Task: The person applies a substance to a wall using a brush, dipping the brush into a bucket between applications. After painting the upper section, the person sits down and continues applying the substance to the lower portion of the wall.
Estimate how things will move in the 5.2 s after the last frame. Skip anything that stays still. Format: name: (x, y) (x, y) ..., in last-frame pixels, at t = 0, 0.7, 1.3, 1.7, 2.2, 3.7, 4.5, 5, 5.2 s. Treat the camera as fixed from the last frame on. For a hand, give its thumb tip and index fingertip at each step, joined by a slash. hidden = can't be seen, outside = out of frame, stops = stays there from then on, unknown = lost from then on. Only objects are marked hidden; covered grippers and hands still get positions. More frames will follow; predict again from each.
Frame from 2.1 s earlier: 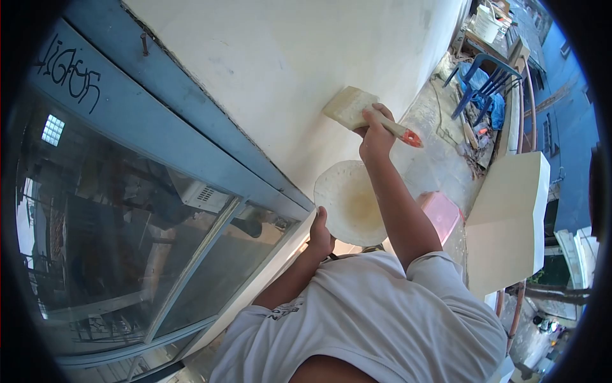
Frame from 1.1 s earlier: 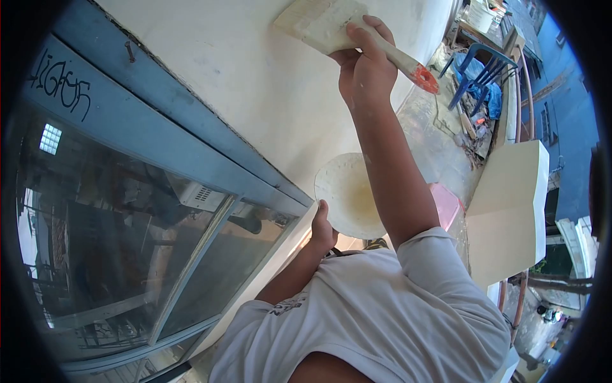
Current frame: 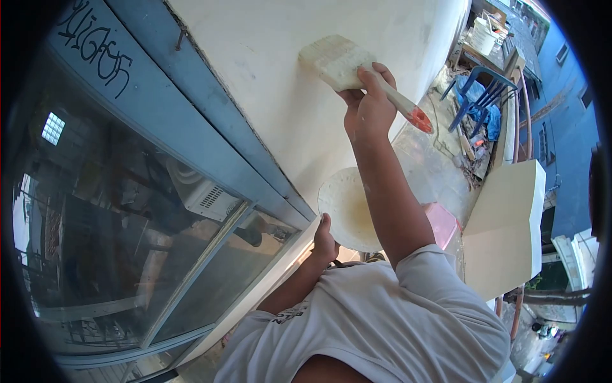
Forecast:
wide paintbrush with orange-tipped handle: (358, 73) (356, 66) (356, 67) (341, 105) (321, 85) (313, 85) (308, 106) (301, 123) (319, 141)
paint-coated white bucket: hidden (351, 214) (346, 222) (336, 225) (332, 228) (325, 229) (323, 230) (323, 235) (323, 235)
right hand: (365, 66)/(376, 59) (361, 71)/(372, 63) (356, 74)/(369, 63) (341, 110)/(356, 98) (326, 89)/(344, 77) (316, 86)/(336, 72) (308, 105)/(326, 91) (307, 125)/(325, 113) (318, 137)/(336, 124)

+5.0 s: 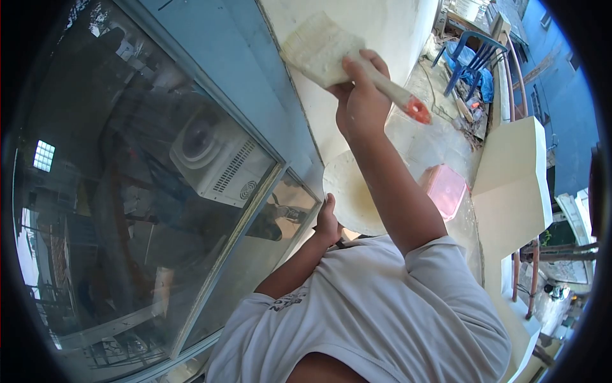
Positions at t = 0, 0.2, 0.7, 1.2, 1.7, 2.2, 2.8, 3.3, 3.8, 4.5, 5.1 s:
wide paintbrush with orange-tipped handle: (346, 63) (367, 80) (361, 120) (356, 102) (372, 84) (365, 78) (381, 89) (365, 109) (365, 121) (350, 134) (359, 116)
paint-coated white bucket: (356, 194) (357, 195) (359, 195) (359, 197) (360, 194) (362, 193) (365, 192) (364, 200) (366, 204) (375, 206) (369, 207)
right hand: (356, 63)/(368, 54) (369, 73)/(379, 64) (358, 109)/(367, 101) (357, 97)/(366, 87) (371, 85)/(381, 75) (366, 79)/(376, 68) (379, 91)/(386, 81) (363, 108)/(369, 98) (362, 120)/(368, 111) (343, 130)/(349, 122) (353, 114)/(359, 106)

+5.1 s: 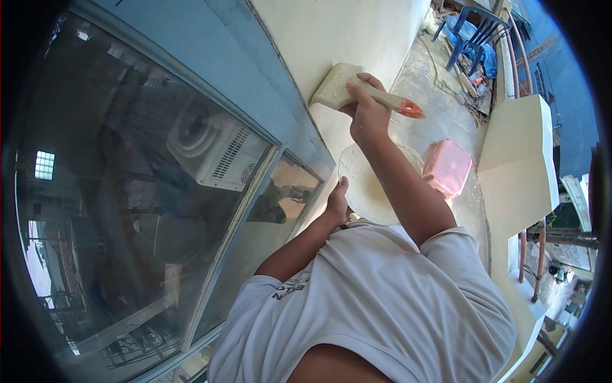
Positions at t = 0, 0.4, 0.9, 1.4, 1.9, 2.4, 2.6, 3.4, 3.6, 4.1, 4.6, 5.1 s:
wide paintbrush with orange-tipped handle: (358, 91) (347, 120) (348, 111) (351, 120) (349, 109) (456, 86) (462, 137) (504, 108) (507, 101) (502, 82) (496, 46) (493, 28)
paint-coated white bucket: (373, 187) (380, 190) (382, 189) (383, 190) (381, 186) (381, 172) (384, 166) (445, 120) (452, 112) (455, 82) (456, 45) (465, 39)
left hand: (345, 175)/(357, 176) (349, 179)/(358, 179) (350, 178)/(360, 179) (352, 179)/(360, 179) (349, 177)/(360, 178) (345, 171)/(357, 168) (348, 164)/(359, 161) (419, 117)/(424, 118) (429, 107)/(432, 110) (436, 67)/(438, 74) (436, 32)/(439, 40) (448, 29)/(450, 37)
right hand: (351, 89)/(357, 80) (341, 115)/(346, 107) (341, 108)/(347, 98) (345, 118)/(351, 108) (342, 106)/(346, 96) (464, 96)/(464, 76) (469, 136)/(462, 127) (502, 106)/(501, 99) (505, 98)/(503, 93) (501, 79)/(499, 76) (496, 43)/(497, 45) (493, 26)/(494, 27)

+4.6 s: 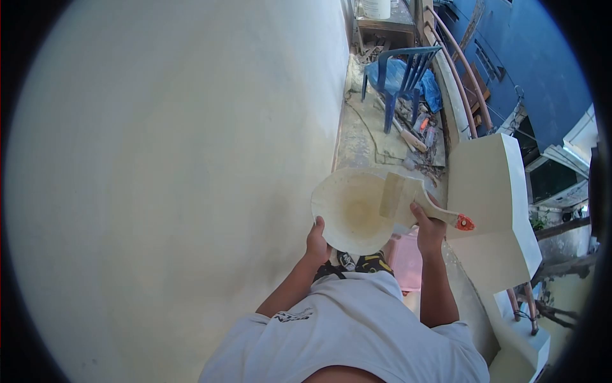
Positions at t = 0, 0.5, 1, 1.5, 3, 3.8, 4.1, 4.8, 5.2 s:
wide paintbrush with orange-tipped handle: (417, 204) (416, 139) (405, 92) (379, 137) (374, 145) (375, 144) (381, 148) (376, 139) (388, 133)
paint-coated white bucket: (355, 211) (374, 177) (384, 129) (366, 154) (362, 155) (362, 153) (368, 158) (362, 148) (372, 144)
pink plastic stool: (405, 262) (405, 262) (405, 262) (405, 262) (401, 232) (392, 217) (390, 219) (384, 203) (392, 206)
left hand: (319, 215)/(331, 211) (342, 181)/(351, 181) (364, 135)/(368, 139) (352, 169)/(355, 170) (408, 226)/(407, 225) (404, 217)/(405, 218) (405, 224)/(405, 224) (399, 203)/(397, 203) (361, 169)/(364, 168)
right hand: (414, 206)/(421, 193) (414, 141)/(419, 132) (402, 93)/(403, 89) (377, 139)/(376, 136) (372, 146)/(372, 145) (374, 145)/(373, 143) (380, 148)/(379, 148) (374, 137)/(374, 137) (386, 132)/(385, 130)

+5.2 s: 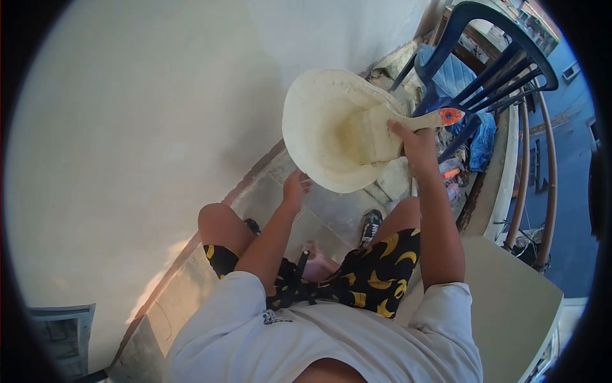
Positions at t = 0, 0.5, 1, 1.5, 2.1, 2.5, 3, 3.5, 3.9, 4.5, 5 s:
wide paintbrush with orange-tipped handle: (394, 129) (378, 136) (365, 134) (349, 107) (334, 104) (329, 110) (339, 118) (328, 135) (337, 140) (321, 162) (313, 162)
paint-coated white bucket: (340, 130) (322, 141) (324, 138) (321, 123) (315, 118) (315, 121) (305, 123) (308, 138) (304, 151) (280, 175) (273, 177)
left hand: (300, 171)/(310, 173) (274, 141)/(295, 139) (293, 139)/(293, 123) (291, 131)/(287, 109) (290, 130)/(285, 106) (290, 135)/(283, 108) (280, 137)/(275, 117) (284, 153)/(283, 139) (280, 164)/(280, 151) (257, 195)/(255, 181) (254, 199)/(250, 186)
right hand: (391, 123)/(391, 121) (374, 130)/(377, 127) (356, 131)/(365, 129) (339, 107)/(352, 108) (323, 104)/(342, 110) (321, 112)/(337, 115) (327, 123)/(335, 112) (327, 136)/(331, 124) (333, 140)/(339, 126) (318, 162)/(324, 143) (311, 162)/(317, 147)

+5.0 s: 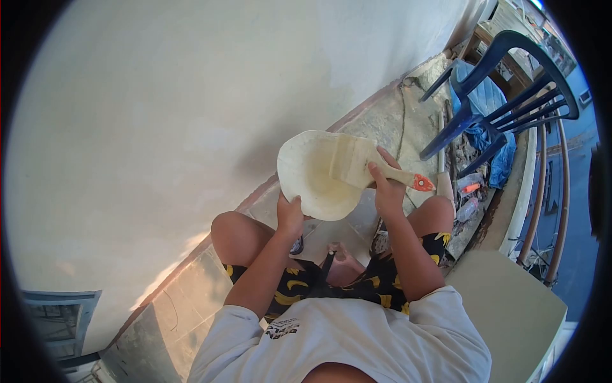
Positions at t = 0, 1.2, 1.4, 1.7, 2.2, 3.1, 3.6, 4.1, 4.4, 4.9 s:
wide paintbrush with orange-tipped handle: (371, 165) outside outside outside outside (364, 38) (362, 81) (353, 37) outside outside
paint-coated white bucket: (321, 175) (331, 179) (332, 180) (328, 182) (314, 186) (312, 183) (308, 194) (309, 187) stops
left hand: (299, 195)/(295, 182) (310, 199)/(306, 188) (312, 200)/(307, 189) (307, 202)/(303, 191) (294, 209)/(289, 197) (290, 207)/(285, 193) (291, 217)/(286, 207) (293, 211)/(288, 201) stops
right hand: (370, 165)/(375, 151) outside outside outside outside (365, 27)/(374, 24) (358, 68)/(367, 65) (354, 32)/(362, 29) outside outside

